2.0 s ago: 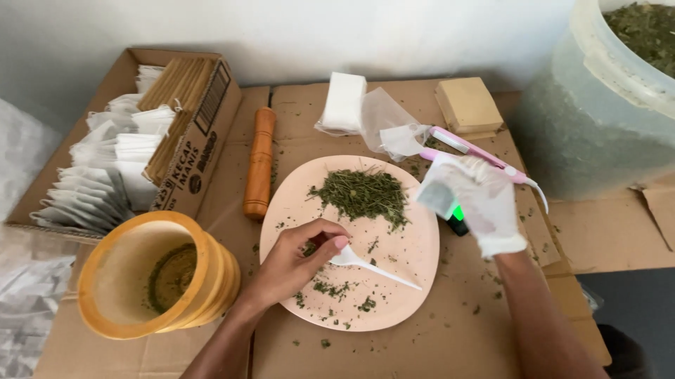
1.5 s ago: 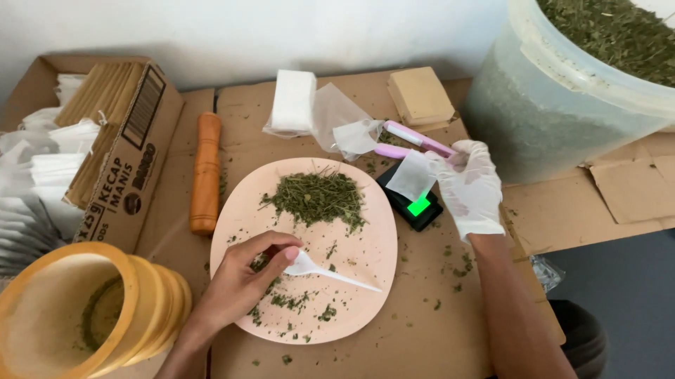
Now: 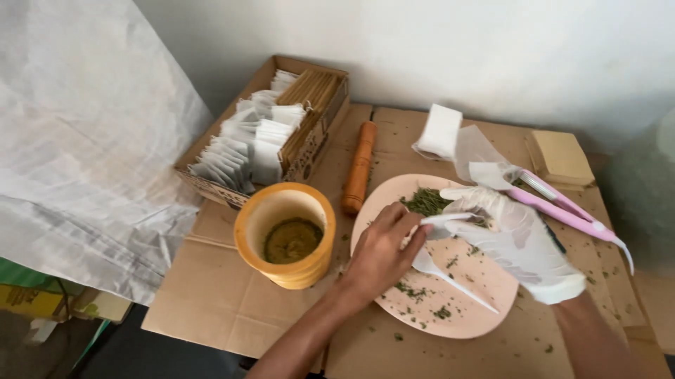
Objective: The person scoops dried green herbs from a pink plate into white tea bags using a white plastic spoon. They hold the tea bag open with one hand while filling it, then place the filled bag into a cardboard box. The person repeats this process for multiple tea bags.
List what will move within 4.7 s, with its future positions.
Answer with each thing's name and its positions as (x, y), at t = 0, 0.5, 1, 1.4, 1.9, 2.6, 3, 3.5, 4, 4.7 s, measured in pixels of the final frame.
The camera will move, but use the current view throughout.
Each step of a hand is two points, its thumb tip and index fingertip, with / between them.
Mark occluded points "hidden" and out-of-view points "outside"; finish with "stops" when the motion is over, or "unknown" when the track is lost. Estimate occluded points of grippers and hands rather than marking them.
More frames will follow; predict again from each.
filled white tea bag: (443, 224) (279, 147) (261, 173) (268, 167) (269, 162) (300, 160) stops
white drawstring tea bag: (487, 175) (487, 175) (487, 175) (487, 175) (487, 175) (487, 175) (487, 175) (475, 181) (467, 182) (533, 212)
left hand: (427, 230)/(423, 227) (252, 160)/(251, 157) (242, 180)/(229, 115) (245, 168)/(255, 103) (243, 160)/(260, 96) (264, 188)/(246, 107) (378, 170)/(373, 119) (475, 205)/(472, 172) (473, 202)/(473, 181) (614, 224)/(552, 173)
right hand: (443, 232)/(447, 204) (278, 149)/(274, 138) (254, 162)/(262, 146) (270, 157)/(274, 150) (269, 148)/(276, 142) (245, 138)/(269, 125) (419, 182)/(421, 173) (490, 198)/(488, 183) (480, 196)/(484, 182) (576, 216)/(575, 213)

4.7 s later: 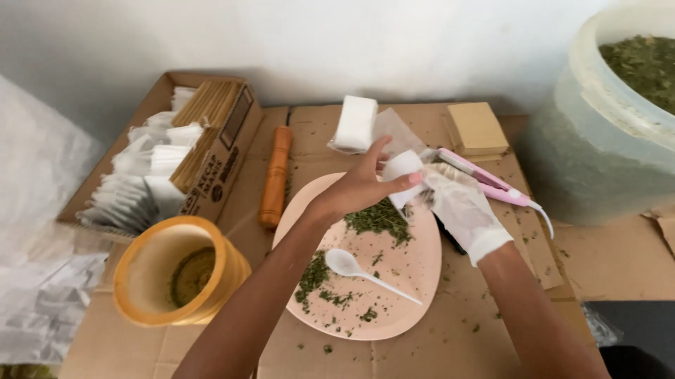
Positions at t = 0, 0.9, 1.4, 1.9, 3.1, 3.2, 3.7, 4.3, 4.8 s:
white drawstring tea bag: (403, 177) (393, 192) (390, 190) (355, 215) (352, 217) (355, 219) (362, 222) (363, 237) (368, 237)
left hand: (419, 174)/(387, 140) (371, 199)/(372, 186) (359, 201)/(360, 182) (353, 205)/(354, 188) (354, 224)/(350, 215) (357, 224)/(352, 213) (356, 219)/(362, 218) (363, 237)/(375, 228) (367, 239)/(373, 227)
right hand: (421, 172)/(425, 168) (420, 186)/(418, 180) (417, 184)/(415, 179) (362, 234)/(358, 217) (362, 252)/(355, 225) (364, 241)/(364, 223) (365, 258)/(361, 231) (358, 248)/(352, 233) (351, 239)/(350, 218)

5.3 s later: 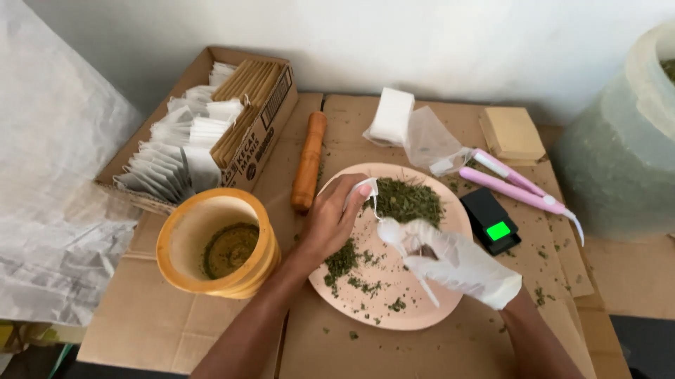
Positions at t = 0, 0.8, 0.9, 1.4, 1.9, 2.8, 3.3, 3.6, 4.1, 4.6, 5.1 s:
white drawstring tea bag: (364, 189) (350, 190) (352, 190) (354, 195) (355, 194) (366, 204) (383, 216) (376, 212) (354, 192) (357, 197) (358, 197)
white plastic spoon: (406, 256) (390, 226) (386, 228) (383, 245) (394, 227) (417, 195) (417, 198) (437, 191) (432, 200) (434, 194) (434, 201)
left hand: (363, 191)/(367, 182) (352, 192)/(350, 180) (357, 196)/(351, 180) (360, 199)/(355, 183) (359, 199)/(356, 181) (366, 203)/(374, 188) (389, 227)/(387, 203) (387, 223)/(382, 192) (364, 200)/(357, 178) stops
right hand: (408, 263)/(401, 233) (402, 231)/(395, 212) (402, 233)/(391, 219) (403, 241)/(388, 234) (413, 220)/(397, 219) (429, 192)/(415, 190) (404, 207)/(403, 190) (460, 178)/(442, 178) (441, 201)/(438, 191) (437, 192)/(440, 186) (432, 197)/(437, 190)

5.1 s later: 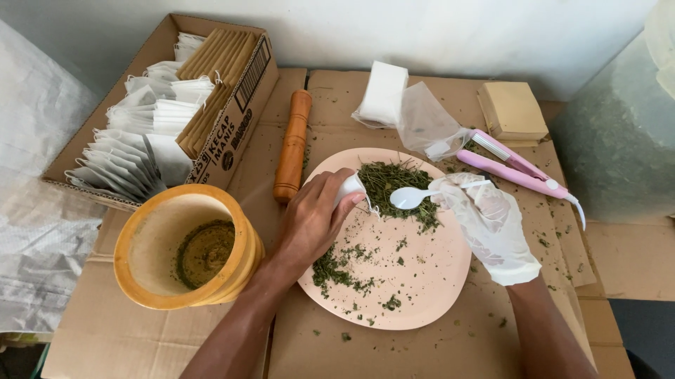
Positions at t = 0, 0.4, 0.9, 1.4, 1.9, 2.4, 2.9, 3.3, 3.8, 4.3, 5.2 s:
white drawstring tea bag: (350, 189) (351, 189) (352, 190) (351, 189) (352, 190) (351, 190) (352, 190) (349, 189) (347, 187) (338, 180) (338, 179)
white plastic spoon: (432, 192) (435, 191) (430, 195) (421, 204) (421, 202) (429, 206) (420, 196) (417, 192) (416, 192) (387, 198) (382, 199)
left hand: (361, 197)/(351, 173) (360, 198)/(352, 174) (360, 198)/(353, 175) (360, 197)/(352, 174) (362, 200)/(354, 175) (360, 198)/(354, 174) (361, 199)/(353, 175) (359, 198)/(350, 174) (358, 197)/(349, 172) (347, 188)/(337, 169) (347, 186)/(337, 168)
right hand: (432, 189)/(436, 180) (441, 186)/(439, 182) (432, 192)/(433, 185) (432, 198)/(426, 198) (429, 197)/(426, 191) (433, 193)/(430, 190) (434, 194)/(428, 187) (431, 200)/(424, 191) (425, 199)/(425, 190) (404, 210)/(398, 191) (393, 210)/(383, 197)

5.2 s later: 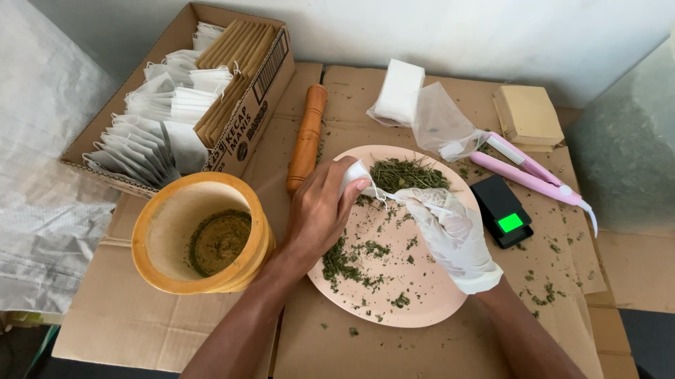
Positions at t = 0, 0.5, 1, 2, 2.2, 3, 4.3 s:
right hand: (409, 210)/(399, 196) (410, 212)/(401, 193) (421, 206)/(414, 196) (419, 211)/(411, 199) (420, 206)/(414, 195) (412, 209)/(403, 196) (412, 214)/(414, 204)

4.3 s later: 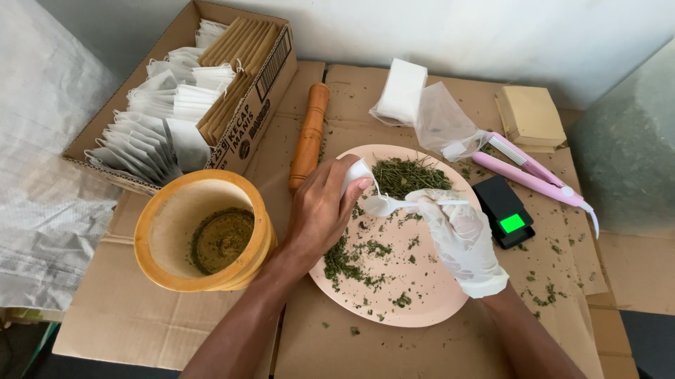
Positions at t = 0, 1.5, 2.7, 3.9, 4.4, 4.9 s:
white drawstring tea bag: (358, 174) (358, 175) (360, 175) (347, 170) stops
white plastic spoon: (408, 203) (410, 201) (406, 202) (379, 219) (383, 230) (371, 233)
left hand: (369, 182)/(357, 162) (367, 182)/(357, 163) (370, 183)/(360, 162) (356, 175)/(343, 164) stops
right hand: (414, 213)/(416, 203) (420, 204)/(422, 180) (413, 204)/(409, 189) (396, 212)/(384, 204) (408, 219)/(392, 215) (386, 218)/(376, 217)

